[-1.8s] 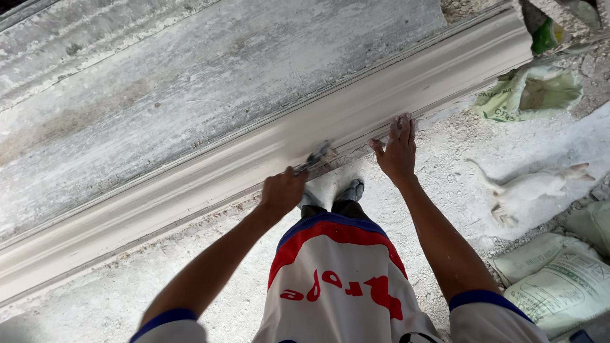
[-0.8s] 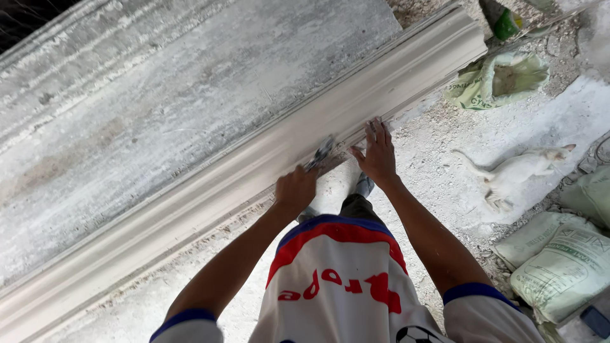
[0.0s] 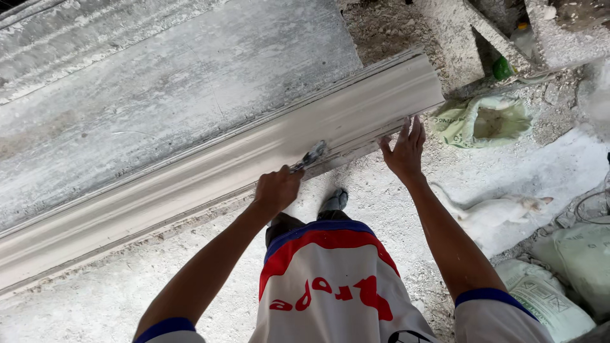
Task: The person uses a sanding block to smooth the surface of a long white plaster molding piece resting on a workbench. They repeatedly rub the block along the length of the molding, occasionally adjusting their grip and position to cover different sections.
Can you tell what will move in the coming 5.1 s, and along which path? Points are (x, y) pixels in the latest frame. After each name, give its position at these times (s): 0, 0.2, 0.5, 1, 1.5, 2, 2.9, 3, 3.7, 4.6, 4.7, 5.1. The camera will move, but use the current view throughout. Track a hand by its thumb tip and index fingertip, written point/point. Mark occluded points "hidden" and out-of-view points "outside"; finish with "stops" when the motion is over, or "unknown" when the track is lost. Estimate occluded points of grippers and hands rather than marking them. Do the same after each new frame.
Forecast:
plaster-covered putty knife: (305, 161) (302, 163) (314, 158) (338, 149) (340, 147) (350, 142) (364, 138) (355, 139) (370, 135) (410, 125) (422, 120) (461, 97)
left hand: (292, 183)/(298, 175) (299, 182)/(305, 174) (310, 175)/(314, 168) (328, 168)/(331, 160) (336, 165)/(339, 158) (337, 162)/(340, 156) (351, 156)/(356, 151) (352, 159)/(356, 152) (369, 154)/(373, 145) (411, 146)/(412, 138) (422, 139)/(418, 137) (453, 109)/(451, 111)
right hand: (383, 140)/(410, 118) (378, 140)/(411, 117) (377, 139)/(411, 117) (377, 139)/(415, 123) (388, 136)/(407, 119) (393, 133)/(403, 124) (392, 131)/(403, 121) (392, 132)/(402, 122) (391, 136)/(404, 124) (416, 142)/(415, 135) (417, 144)/(418, 137) (435, 153)/(430, 157)

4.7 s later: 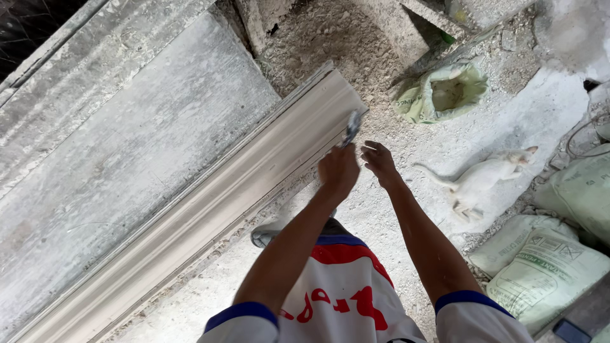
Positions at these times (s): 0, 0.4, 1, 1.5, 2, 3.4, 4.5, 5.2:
plaster-covered putty knife: (349, 136) (377, 105) (239, 115) (204, 320) outside outside outside outside
left hand: (353, 155)/(350, 154) (373, 119)/(374, 119) (237, 130)/(242, 115) (216, 324)/(205, 324) outside outside outside outside
right hand: (363, 151)/(364, 142) (383, 155)/(381, 159) (371, 158)/(370, 162) (257, 215)/(252, 211) (141, 334)/(143, 328) outside outside outside

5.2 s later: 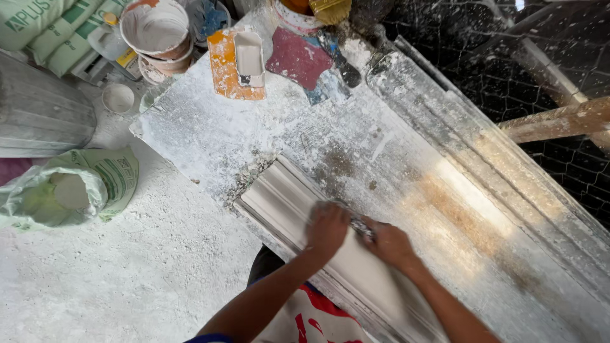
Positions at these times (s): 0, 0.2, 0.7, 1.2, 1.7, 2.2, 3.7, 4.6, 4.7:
plaster-covered putty knife: (353, 222) (333, 200) (301, 171) (302, 169) (357, 211) (364, 219) (372, 224) (438, 277) (426, 271)
left hand: (338, 223)/(338, 210) (317, 198)/(316, 190) (291, 174)/(291, 163) (302, 183)/(312, 174) (359, 216)/(368, 208) (362, 220)/(369, 213) (370, 221)/(388, 230) (432, 276)/(443, 282) (421, 275)/(435, 275)
right hand: (360, 235)/(358, 215) (336, 208)/(332, 189) (310, 187)/(306, 170) (345, 254)/(358, 244) (414, 313)/(442, 336) (414, 314)/(442, 332) (404, 314)/(437, 328) (412, 318)/(437, 327) (437, 340)/(457, 339)

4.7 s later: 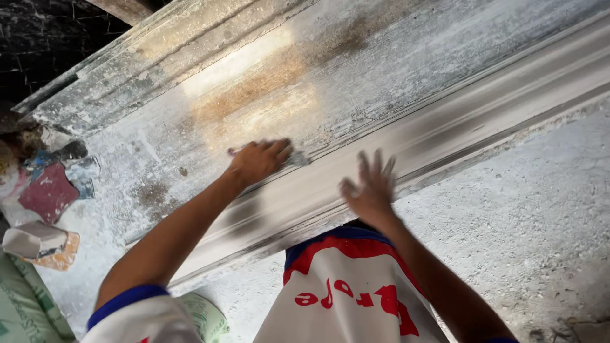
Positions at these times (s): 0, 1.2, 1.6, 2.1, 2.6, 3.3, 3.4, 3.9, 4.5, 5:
plaster-covered putty knife: (276, 155) (287, 147) (342, 121) (389, 102) (364, 113) (422, 91) (435, 87) (470, 64) (510, 42) outside
left hand: (277, 164)/(289, 146) (283, 151)/(302, 139) (341, 128)/(353, 119) (394, 101)/(390, 98) (354, 121)/(374, 107) (419, 93)/(433, 77) (434, 89)/(446, 74) (458, 71)/(481, 57) (495, 47)/(509, 36) (581, 8)/outside
right hand: (343, 180)/(366, 150) (381, 158)/(409, 116) (381, 158)/(410, 115) (380, 156)/(427, 115) (384, 149)/(429, 114) (530, 85)/(558, 56) (527, 87)/(557, 56) (527, 83)/(559, 54) (529, 86)/(568, 53) (532, 84)/(569, 54)

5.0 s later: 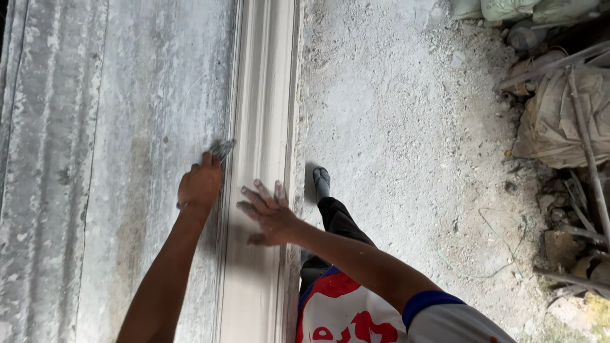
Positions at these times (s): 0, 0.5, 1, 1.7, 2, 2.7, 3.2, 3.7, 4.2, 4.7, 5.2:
plaster-covered putty knife: (212, 162) (210, 169) (212, 147) (212, 67) (218, 21) outside outside outside outside outside outside
left hand: (212, 175)/(210, 163) (212, 182)/(211, 165) (216, 163)/(211, 148) (219, 73)/(214, 64) (222, 24)/(214, 16) (229, 0)/outside outside outside outside outside outside
right hand: (247, 244)/(241, 203) (247, 118)/(242, 96) (250, 112)/(242, 89) (254, 107)/(246, 77) outside outside outside outside outside outside outside

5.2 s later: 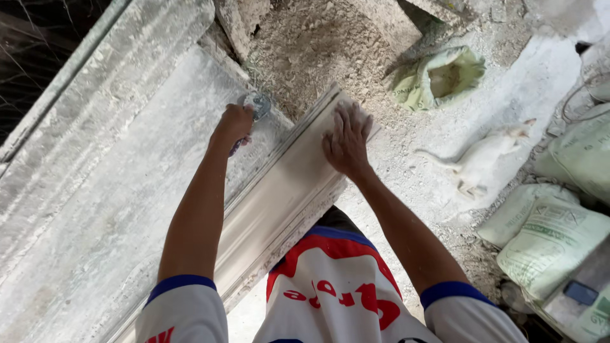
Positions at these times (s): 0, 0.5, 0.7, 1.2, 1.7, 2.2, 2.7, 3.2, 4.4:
plaster-covered putty knife: (250, 118) (230, 200) (223, 219) (230, 208) (258, 162) (284, 154) outside outside outside
left hand: (253, 102)/(248, 118) (236, 203)/(224, 200) (231, 226)/(220, 217) (234, 222)/(228, 205) (252, 171)/(255, 157) (292, 166)/(280, 153) outside outside outside
right hand: (327, 133)/(337, 110) (322, 182)/(322, 153) (322, 178)/(320, 150) (322, 176)/(317, 150) (322, 179)/(318, 153) (313, 181)/(307, 162) outside outside outside

